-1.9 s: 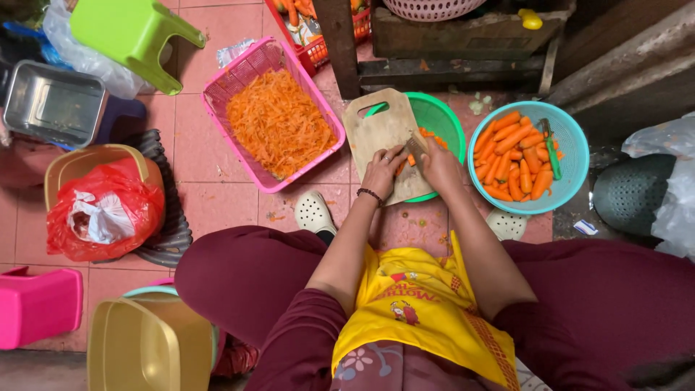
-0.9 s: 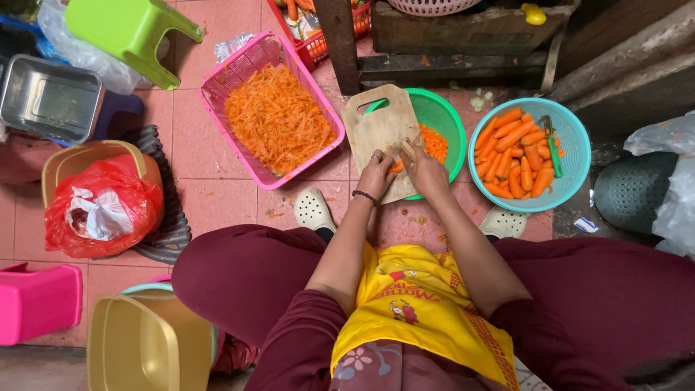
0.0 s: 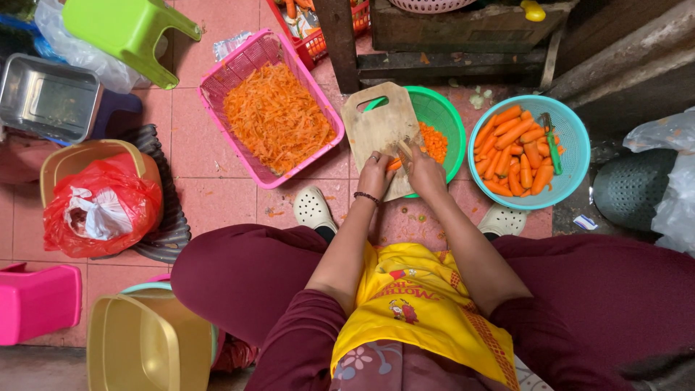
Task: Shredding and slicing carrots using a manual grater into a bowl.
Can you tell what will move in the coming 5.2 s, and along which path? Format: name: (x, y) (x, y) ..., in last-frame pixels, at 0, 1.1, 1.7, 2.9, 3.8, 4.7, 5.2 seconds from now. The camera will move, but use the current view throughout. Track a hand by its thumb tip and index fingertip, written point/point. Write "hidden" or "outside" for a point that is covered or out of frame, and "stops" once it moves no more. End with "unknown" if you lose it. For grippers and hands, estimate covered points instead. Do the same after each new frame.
carrot half: hidden (418, 150) (418, 150) hidden (400, 159) stops
left hand: (394, 173)/(391, 161) (393, 169)/(391, 164) (391, 167)/(387, 165) (428, 121)/(431, 115) (400, 163)/(398, 151) (395, 157)/(394, 155) (392, 153)/(392, 152)
right hand: (413, 165)/(413, 150) (404, 167)/(400, 158) (404, 168)/(401, 154) (416, 166)/(419, 157) (423, 156)/(426, 146) (413, 164)/(409, 148) (415, 158)/(410, 146)

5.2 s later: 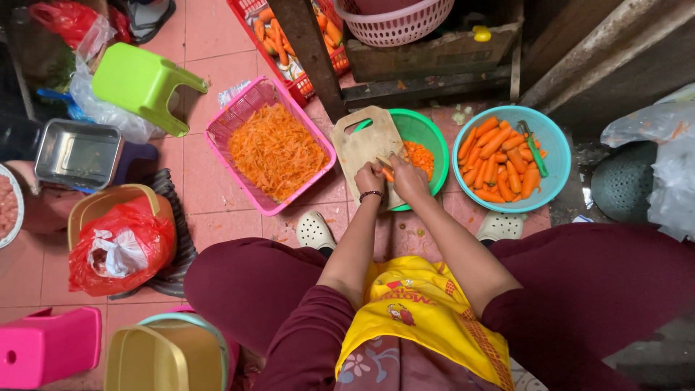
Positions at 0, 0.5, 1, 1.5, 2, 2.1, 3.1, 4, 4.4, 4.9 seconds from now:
crinkle cutter with wooden handle: (387, 164) (387, 167) (398, 167) (391, 165) (390, 165) (387, 166) (486, 129) (416, 167) (404, 157) (397, 160)
peeled carrot: hidden hidden hidden hidden hidden hidden hidden (384, 157) (390, 176) (392, 176)
left hand: (380, 173)/(379, 172) (380, 173)/(380, 174) (390, 182)/(387, 174) (388, 180)/(386, 175) (385, 180)/(383, 177) (387, 179)/(384, 177) (356, 171)/(337, 161) (389, 159)/(386, 152) (394, 182)/(391, 171) (395, 182)/(392, 172)
right hand: (399, 173)/(392, 164) (398, 176)/(393, 166) (409, 176)/(408, 165) (398, 178)/(396, 168) (398, 176)/(398, 170) (396, 180)/(394, 172) (482, 138)/(489, 134) (417, 168)/(415, 152) (408, 166)/(412, 156) (403, 173)/(404, 162)

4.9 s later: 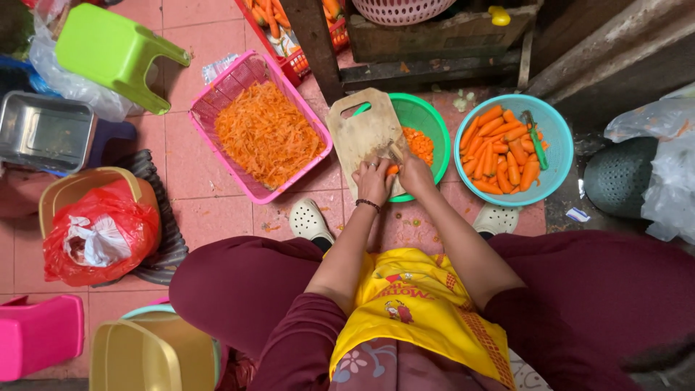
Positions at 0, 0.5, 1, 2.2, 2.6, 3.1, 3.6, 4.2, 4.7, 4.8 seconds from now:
crinkle cutter with wooden handle: (396, 153) (417, 164) (391, 155) (379, 158) (383, 157) (382, 155) stops
peeled carrot: (391, 169) (383, 170) (384, 171) (376, 169) stops
left hand: (394, 176)/(391, 165) (375, 177)/(374, 163) (386, 179)/(385, 166) (381, 176)/(380, 165) (379, 177)/(376, 166) (379, 168)/(371, 163) (379, 168)/(373, 163) (384, 169)/(378, 166) (379, 167)/(370, 160) (379, 168)/(370, 162)
right hand: (403, 167)/(403, 156) (422, 175)/(427, 165) (398, 169)/(399, 158) (391, 167)/(387, 160) (389, 168)/(388, 156) (392, 166)/(394, 157) (390, 169)/(384, 157) (390, 172)/(381, 149) (388, 168)/(381, 154) (389, 169)/(381, 156)

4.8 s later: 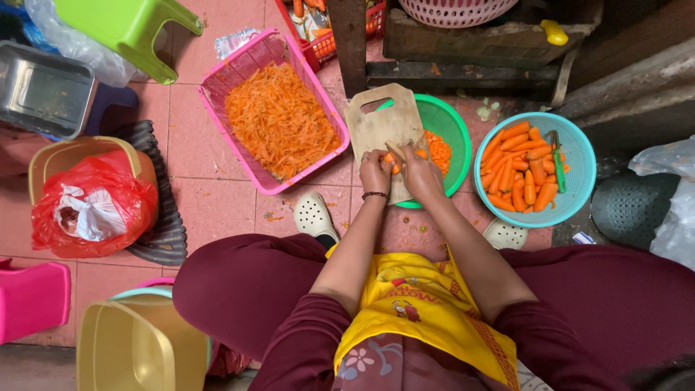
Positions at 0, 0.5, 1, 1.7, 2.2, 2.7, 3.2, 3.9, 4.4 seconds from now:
crinkle cutter with wooden handle: (396, 151) (395, 154) (392, 155) (408, 152) (414, 159) (407, 158) (404, 154) (400, 156) (396, 156)
left hand: (394, 163)/(386, 156) (391, 165)/(387, 159) (392, 166)/(387, 163) (356, 148)/(357, 141) (384, 173)/(397, 163) (395, 172)/(390, 165) stops
right hand: (407, 167)/(401, 152) (406, 171)/(401, 154) (407, 169)/(398, 154) (416, 168)/(413, 145) (421, 169)/(420, 150) (416, 174)/(416, 162) (415, 169)/(414, 158) (411, 172)/(410, 161) (408, 175)/(406, 158)

